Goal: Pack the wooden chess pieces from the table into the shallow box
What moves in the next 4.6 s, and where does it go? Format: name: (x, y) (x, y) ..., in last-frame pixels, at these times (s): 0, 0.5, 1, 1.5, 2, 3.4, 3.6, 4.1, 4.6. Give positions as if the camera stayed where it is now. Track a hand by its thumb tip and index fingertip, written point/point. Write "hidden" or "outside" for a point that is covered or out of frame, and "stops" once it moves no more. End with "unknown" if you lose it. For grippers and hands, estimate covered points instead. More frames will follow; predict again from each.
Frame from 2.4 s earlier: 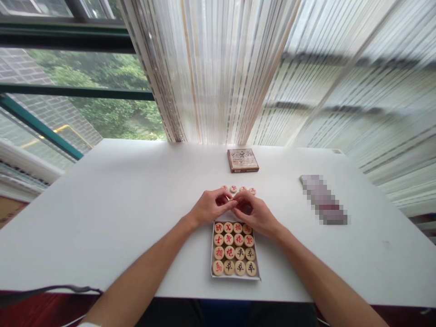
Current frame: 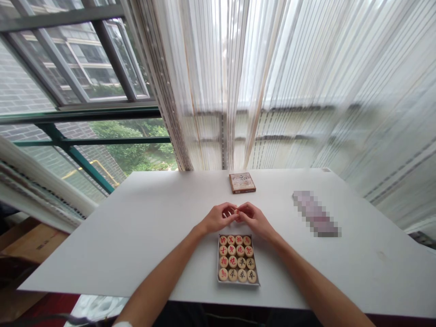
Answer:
right hand: (239, 212)/(238, 212) (238, 215)/(236, 211) (236, 216)/(235, 211) (233, 219)/(236, 215) (234, 219)/(237, 213) (238, 213)/(237, 212) (236, 216)/(237, 212) (235, 221)/(235, 215) (236, 217)/(235, 213)

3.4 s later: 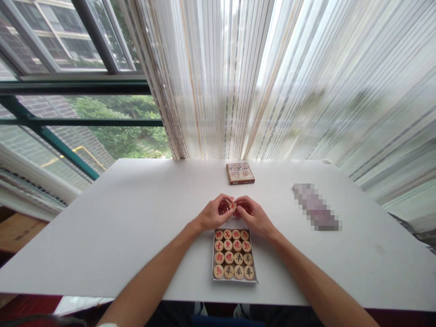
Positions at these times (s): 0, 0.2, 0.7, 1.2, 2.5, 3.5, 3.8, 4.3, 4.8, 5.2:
round wooden chess piece with red character: (234, 206) (233, 205) (233, 210) (232, 209) (239, 257) stops
round wooden chess piece with red character: hidden hidden hidden hidden (248, 201) (250, 200) (250, 200) (237, 205) stops
left hand: (236, 211)/(234, 203) (235, 209)/(233, 202) (236, 210)/(233, 206) (233, 204)/(233, 208) (230, 207)/(231, 210) (224, 204)/(224, 196) (224, 202)/(225, 196) (235, 206)/(234, 202) (234, 205)/(234, 202) (235, 210)/(235, 203)
right hand: (236, 206)/(234, 204) (234, 209)/(234, 203) (232, 214)/(233, 207) (234, 210)/(233, 205) (242, 257)/(241, 263) (248, 205)/(247, 196) (248, 202)/(247, 197) (238, 210)/(238, 203) stops

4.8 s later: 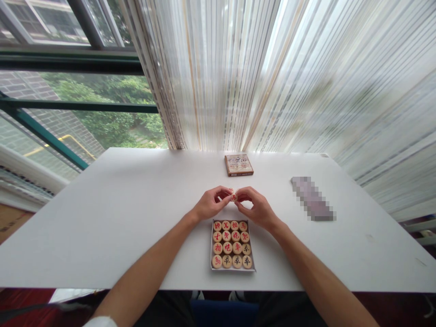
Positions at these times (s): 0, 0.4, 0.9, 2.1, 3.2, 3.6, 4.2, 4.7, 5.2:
left hand: (233, 197)/(233, 194) (234, 202)/(234, 195) (234, 202)/(234, 195) (235, 206)/(235, 200) (235, 205)/(234, 198) (234, 202)/(233, 197) (234, 202)/(231, 201) (233, 198)/(233, 198) (234, 204)/(233, 197)

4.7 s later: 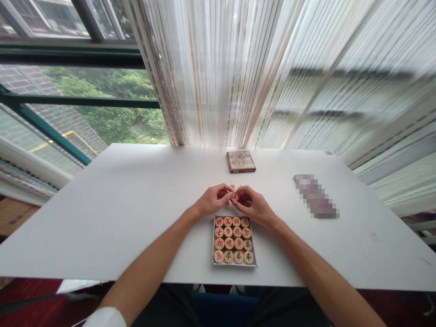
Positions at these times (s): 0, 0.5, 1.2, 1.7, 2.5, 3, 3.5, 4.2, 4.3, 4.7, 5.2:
round wooden chess piece with red character: (234, 197) (236, 195) (236, 198) (235, 196) (236, 198) (235, 197) (236, 196) (241, 195) (242, 192) (243, 226) (229, 258)
left hand: (235, 195)/(235, 194) (236, 200)/(235, 194) (236, 204)/(236, 197) (236, 201)/(235, 194) (238, 199)/(234, 195) (234, 193)/(235, 193) (236, 199)/(235, 192) (236, 201)/(236, 196) stops
right hand: (234, 203)/(235, 196) (236, 199)/(236, 193) (237, 197)/(237, 198) (237, 200)/(235, 193) (234, 202)/(235, 196) (234, 202)/(236, 195) (237, 199)/(236, 193) (240, 197)/(239, 191) (242, 193)/(240, 189) (241, 234)/(242, 226) (230, 257)/(226, 261)

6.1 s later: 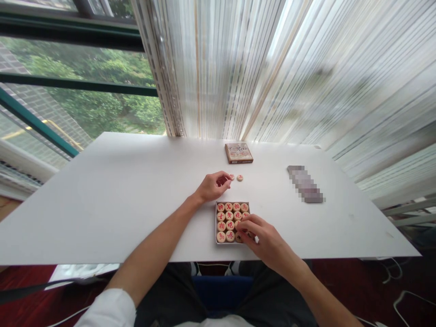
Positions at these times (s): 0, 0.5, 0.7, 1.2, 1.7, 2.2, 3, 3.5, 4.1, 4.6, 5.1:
left hand: (231, 182)/(232, 180) (225, 178)/(226, 172) (225, 181)/(225, 172) (227, 179)/(227, 172) (235, 181)/(232, 179) stops
right hand: (242, 232)/(236, 232) (243, 173)/(241, 171) (238, 179)/(237, 172) (241, 179)/(238, 172) (235, 185)/(232, 178) (236, 184)/(233, 177) (237, 183)/(234, 178) stops

